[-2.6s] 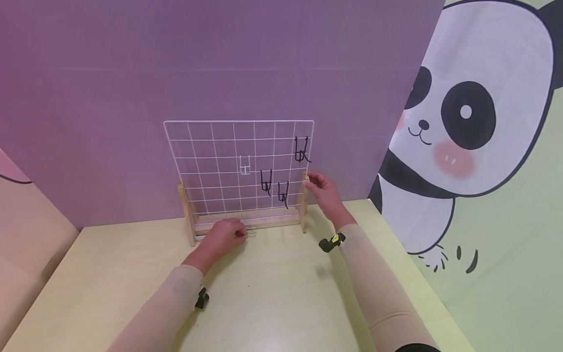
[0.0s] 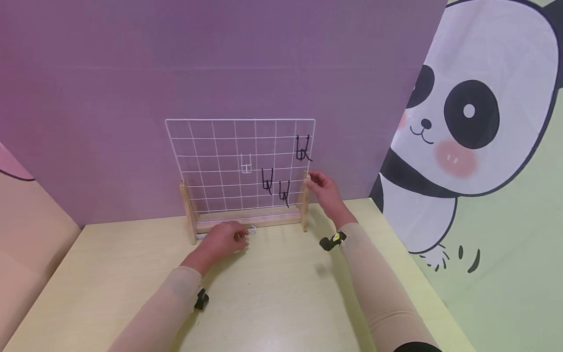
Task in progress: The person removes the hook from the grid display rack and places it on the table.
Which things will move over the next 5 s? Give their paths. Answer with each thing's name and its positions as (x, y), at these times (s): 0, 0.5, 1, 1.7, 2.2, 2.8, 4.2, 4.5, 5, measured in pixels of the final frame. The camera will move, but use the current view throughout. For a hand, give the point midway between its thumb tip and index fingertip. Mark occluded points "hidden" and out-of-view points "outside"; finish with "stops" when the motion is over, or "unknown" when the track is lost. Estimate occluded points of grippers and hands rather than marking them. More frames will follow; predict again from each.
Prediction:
white wire hook: (246, 165) (246, 165) (246, 165) (246, 165) (246, 165) (245, 163) (247, 170) (246, 173) (245, 182)
left hand: (241, 239) (241, 225) (238, 197) (242, 174) (243, 173) (242, 169) (234, 170) (231, 175) (231, 182)

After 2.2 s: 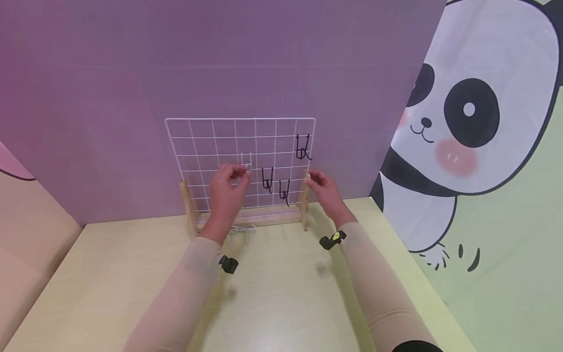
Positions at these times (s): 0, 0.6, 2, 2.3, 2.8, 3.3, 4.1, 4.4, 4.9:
white wire hook: (246, 164) (245, 162) (247, 169) (246, 173) (245, 181) (250, 193) (259, 201) (263, 202) (267, 209)
left hand: (243, 172) (242, 168) (233, 170) (231, 174) (231, 182) (239, 192) (248, 200) (253, 204) (256, 211)

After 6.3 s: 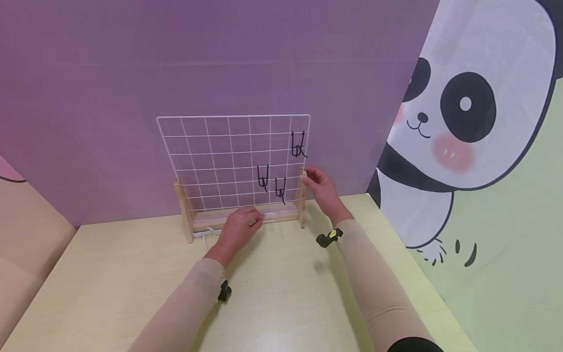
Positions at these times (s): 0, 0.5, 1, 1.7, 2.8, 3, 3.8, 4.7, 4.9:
left hand: (256, 219) (258, 221) (257, 223) (254, 227) (256, 231) (257, 232) (258, 234) (257, 230) (256, 222)

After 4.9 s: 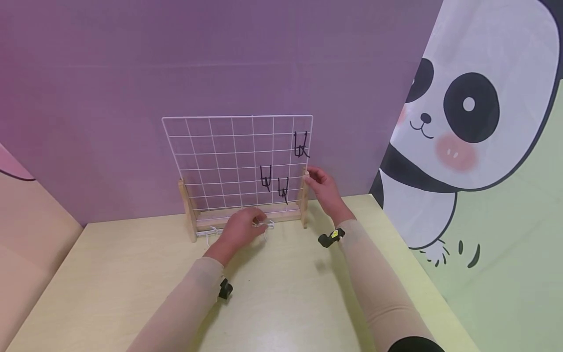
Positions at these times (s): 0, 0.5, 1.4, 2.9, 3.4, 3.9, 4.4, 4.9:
black wire hook: (266, 179) (266, 179) (266, 179) (266, 176) (266, 172) (263, 174) (261, 179) (261, 190)
left hand: (259, 221) (259, 199) (265, 190) (262, 186) (260, 180) (257, 183) (255, 189) (255, 198)

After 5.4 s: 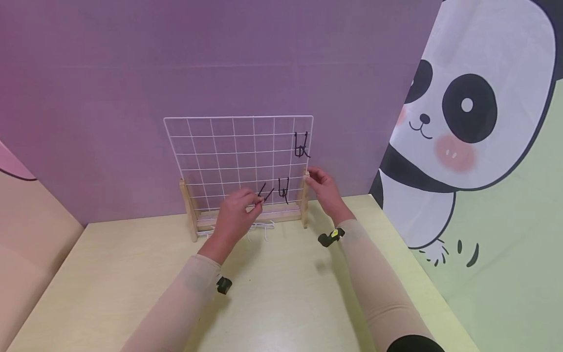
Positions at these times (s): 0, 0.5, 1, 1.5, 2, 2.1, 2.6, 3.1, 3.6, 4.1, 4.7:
black wire hook: (263, 196) (266, 203) (274, 207) (281, 211) (284, 214) (285, 215) (288, 217) (288, 221) (290, 224) stops
left hand: (255, 203) (257, 208) (265, 213) (271, 216) (275, 218) (276, 219) (280, 221) (280, 224) (282, 228) (285, 231) (286, 233)

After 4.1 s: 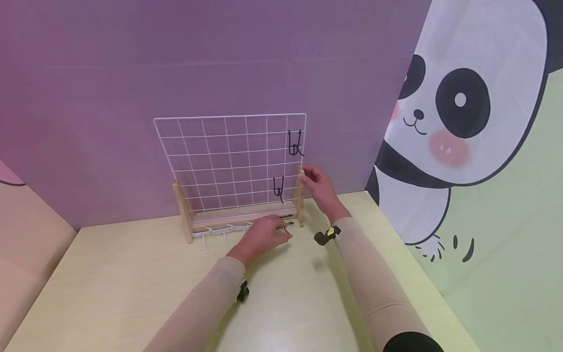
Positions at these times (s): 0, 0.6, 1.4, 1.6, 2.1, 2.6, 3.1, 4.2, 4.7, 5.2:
left hand: (281, 231) (282, 233) (282, 235) (282, 235) (282, 236) (282, 232) (277, 225) (277, 202) stops

